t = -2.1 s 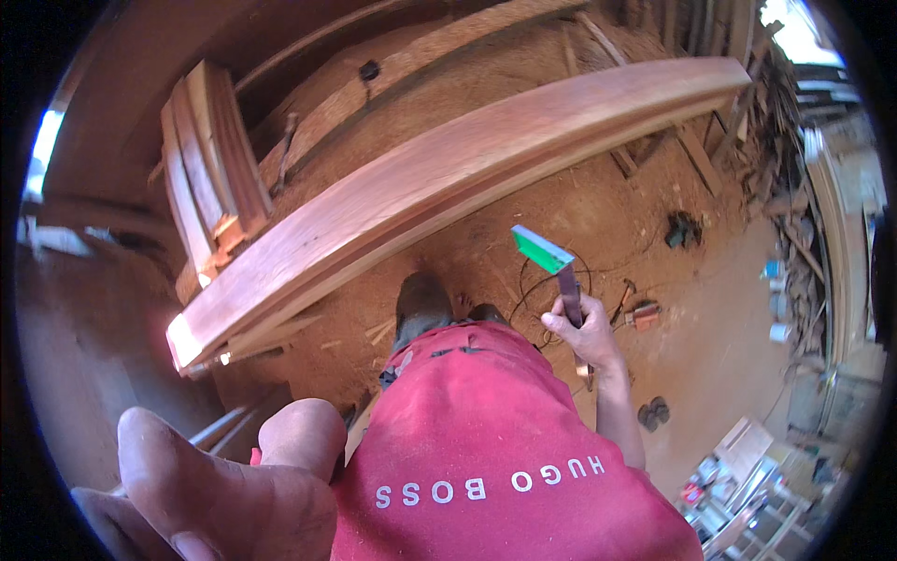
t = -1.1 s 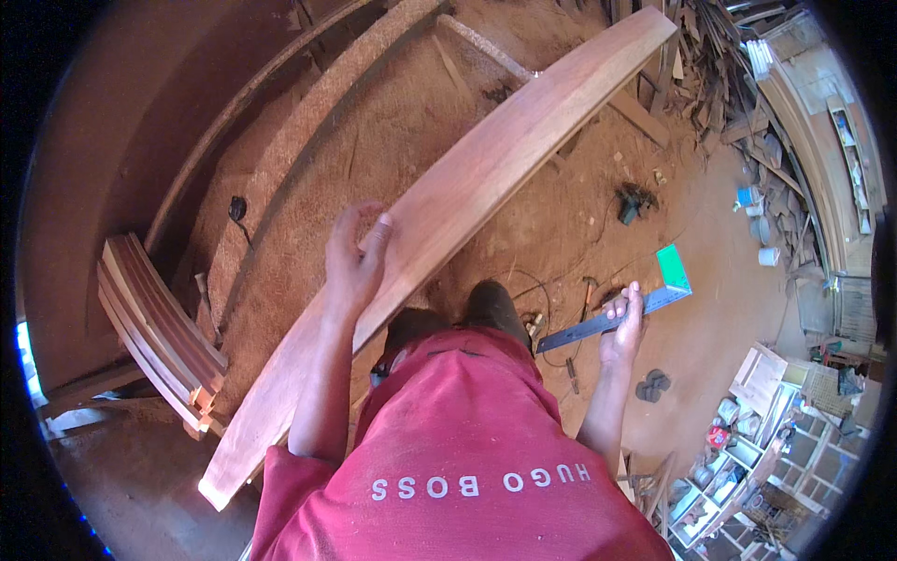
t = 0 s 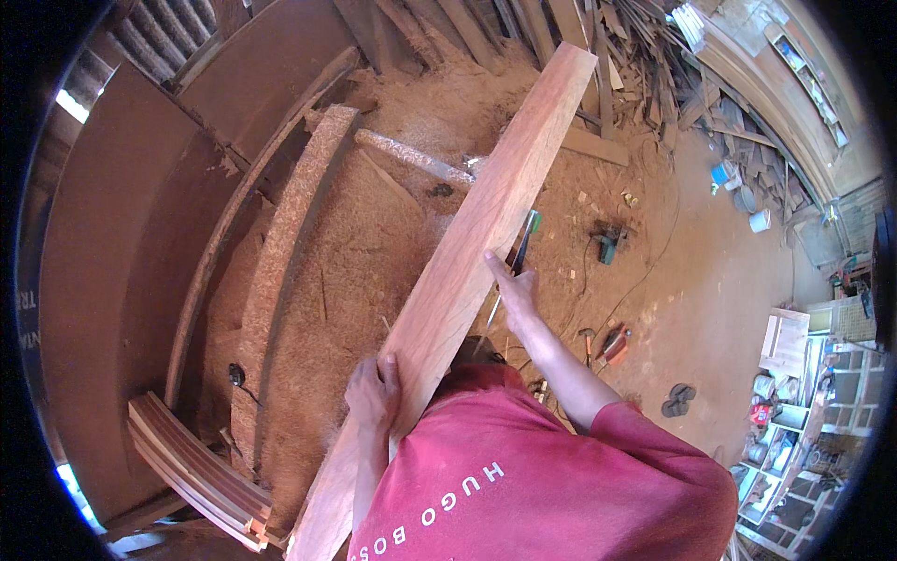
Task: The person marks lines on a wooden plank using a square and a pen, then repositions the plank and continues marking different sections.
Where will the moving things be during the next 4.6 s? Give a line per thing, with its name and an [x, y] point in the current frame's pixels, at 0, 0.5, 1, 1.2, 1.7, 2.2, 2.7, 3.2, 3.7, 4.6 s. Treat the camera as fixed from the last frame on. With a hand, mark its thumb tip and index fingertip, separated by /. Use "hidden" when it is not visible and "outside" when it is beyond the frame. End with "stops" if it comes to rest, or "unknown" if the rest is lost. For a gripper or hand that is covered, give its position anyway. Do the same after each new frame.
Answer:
long reddish wooden plank: [437, 311] [434, 337] [427, 400] [415, 403] [409, 361] [376, 409] [342, 464] [367, 464] [386, 423] [407, 371]
try square with green handle: [523, 247] [533, 261] [549, 305] [550, 314] [524, 292] [403, 353] [400, 346] [438, 335] [419, 296] [417, 294]
black pen: hidden hidden hidden hidden hidden [430, 356] [429, 346] [466, 334] [437, 286] [439, 309]
left hand: [389, 357]/[379, 374] [390, 374]/[385, 388] [402, 408]/[395, 411] [410, 422]/[396, 398] [392, 431]/[362, 393] [393, 429]/[363, 390] [350, 494]/[303, 472] [371, 494]/[332, 472] [365, 484]/[334, 452] [333, 456]/[325, 449]
right hand: [488, 254]/[493, 255] [493, 272]/[500, 271] [521, 300]/[524, 311] [524, 301]/[528, 312] [497, 290]/[499, 281] [428, 360]/[416, 317] [444, 341]/[398, 322] [472, 331]/[427, 314] [450, 307]/[437, 279] [448, 304]/[424, 272]

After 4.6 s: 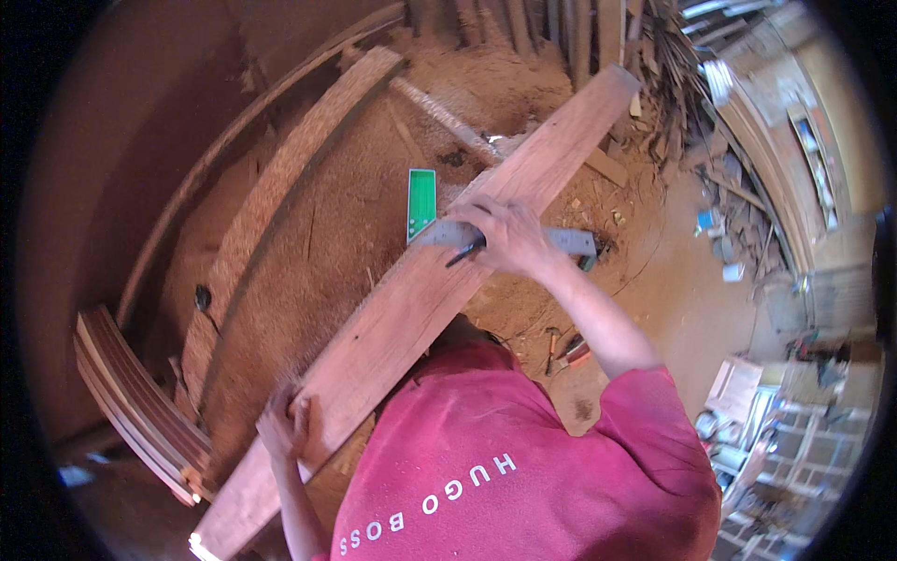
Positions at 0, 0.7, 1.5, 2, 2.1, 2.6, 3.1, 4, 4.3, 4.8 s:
long reddish wooden plank: [406, 316] [585, 86] stops
try square with green handle: [446, 233] [485, 222] [559, 98] [602, 86] [603, 80] [610, 81] stops
black pen: [465, 252] [523, 233] [656, 148] [693, 100] [685, 92] [652, 76] [646, 69] stops
left hand: [302, 400]/[292, 392] [474, 242]/[433, 214] [543, 91]/[514, 84] [590, 81]/[570, 71] [591, 76]/[571, 67] [605, 85]/[584, 73] [611, 84]/[590, 71] stops
right hand: [474, 250]/[461, 212] [525, 230]/[515, 220] [648, 148]/[644, 151] [701, 92]/[679, 91] [698, 86]/[672, 86] [645, 72]/[638, 78] [635, 70]/[632, 68] [628, 75]/[629, 73] stops

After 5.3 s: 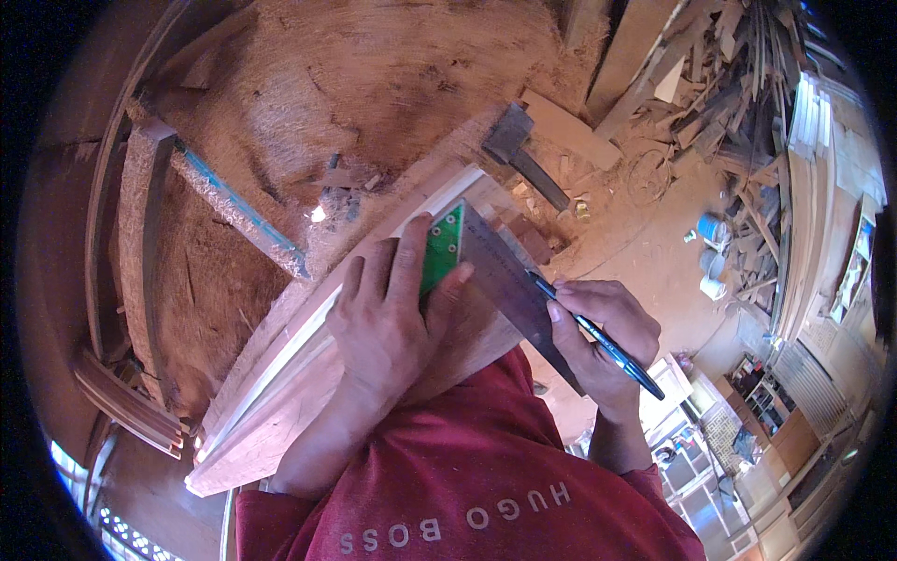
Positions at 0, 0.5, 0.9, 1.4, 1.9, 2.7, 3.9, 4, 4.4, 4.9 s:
try square with green handle: [489, 259] [487, 256] [489, 263] [487, 260] [458, 436] [479, 258] [484, 251] [484, 253] [485, 252] [494, 255]
black pen: [596, 334] [619, 356] [544, 198] [621, 369] [670, 377] [671, 354] [585, 281] [580, 281] [597, 331] [615, 321]
left hand: [464, 271]/[420, 217] [456, 261]/[412, 210] [457, 261]/[415, 209] [455, 261]/[412, 209] [403, 425]/[394, 420] [436, 249]/[394, 206] [456, 258]/[409, 208] [458, 258]/[410, 209] [453, 254]/[406, 202] [460, 253]/[411, 205]
right hand: [553, 306]/[567, 294] [576, 330]/[587, 319] [495, 219]/[506, 203] [581, 349]/[592, 337] [658, 356]/[650, 352] [638, 322]/[642, 310] [533, 263]/[543, 245] [532, 262]/[542, 245] [561, 309]/[571, 298] [578, 323]/[583, 310]

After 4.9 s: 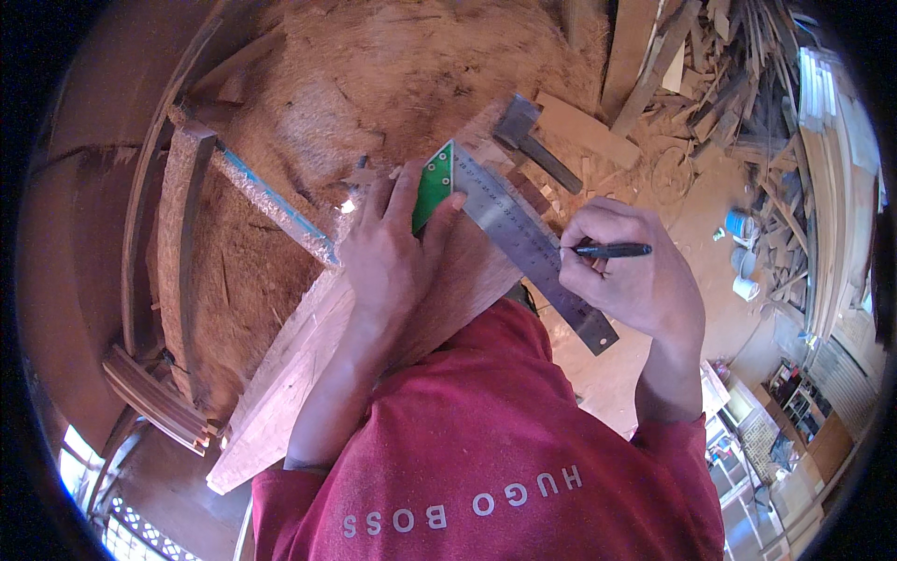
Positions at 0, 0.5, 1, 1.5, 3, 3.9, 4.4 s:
try square with green handle: [489, 201] [488, 202] [411, 324] [361, 318] [357, 324] stops
black pen: [608, 251] [516, 92] [671, 263] [518, 335] [412, 360] [413, 355] [429, 335]
left hand: [457, 199]/[415, 161] [460, 202]/[413, 163] [393, 331]/[341, 299] [347, 327]/[317, 294] [353, 340]/[319, 300] stops
right hand: [571, 255]/[575, 243] [460, 128]/[471, 116] [667, 237]/[660, 221] [496, 317]/[494, 299] [388, 337]/[391, 328] [387, 343]/[380, 333] [401, 312]/[405, 304]

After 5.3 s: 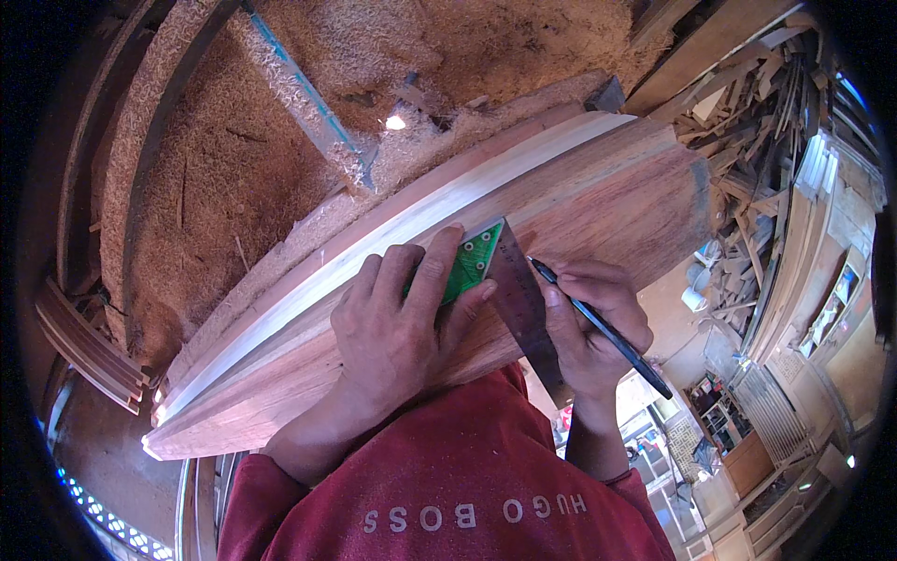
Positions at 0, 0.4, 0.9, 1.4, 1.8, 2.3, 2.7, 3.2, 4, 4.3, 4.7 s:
try square with green handle: [514, 273] [514, 272] [513, 374] [430, 448] [213, 413] [213, 418] [212, 420] [220, 420] stops
black pen: [600, 327] [606, 358] [679, 297] [636, 439] [539, 462] [366, 474] [275, 473] [252, 465] [248, 456] stops
left hand: [484, 290]/[455, 228] [484, 288]/[455, 226] [489, 353]/[486, 323] [399, 445]/[388, 427] [199, 427]/[171, 415] [197, 415]/[174, 401] [208, 419]/[188, 395] [219, 418]/[195, 394] stops
right hand: [545, 289]/[562, 282] [555, 315]/[569, 311] [610, 242]/[620, 228] [635, 415]/[647, 390] [531, 450]/[544, 430] [345, 458]/[350, 444] [263, 450]/[263, 446] [242, 445]/[242, 441] [238, 430]/[236, 432] stops

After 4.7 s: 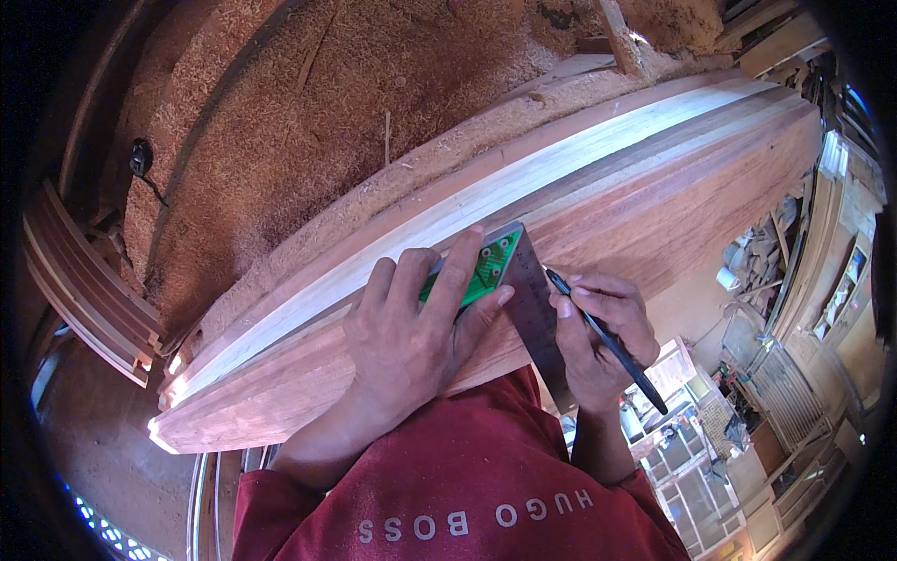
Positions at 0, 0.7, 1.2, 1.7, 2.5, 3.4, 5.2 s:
black pen: [605, 338] [620, 375] [657, 289] [619, 336] [603, 338] [694, 276] [657, 306]
left hand: [496, 298]/[469, 231] [494, 299]/[467, 235] [487, 302]/[459, 240] [480, 301]/[452, 239] [487, 302]/[457, 237] [477, 305]/[451, 244] unknown
right hand: [555, 302]/[574, 294] [572, 337]/[583, 329] [582, 249]/[599, 232] [566, 300]/[584, 293] [549, 302]/[565, 291] [625, 236]/[637, 221] [605, 273]/[626, 260]

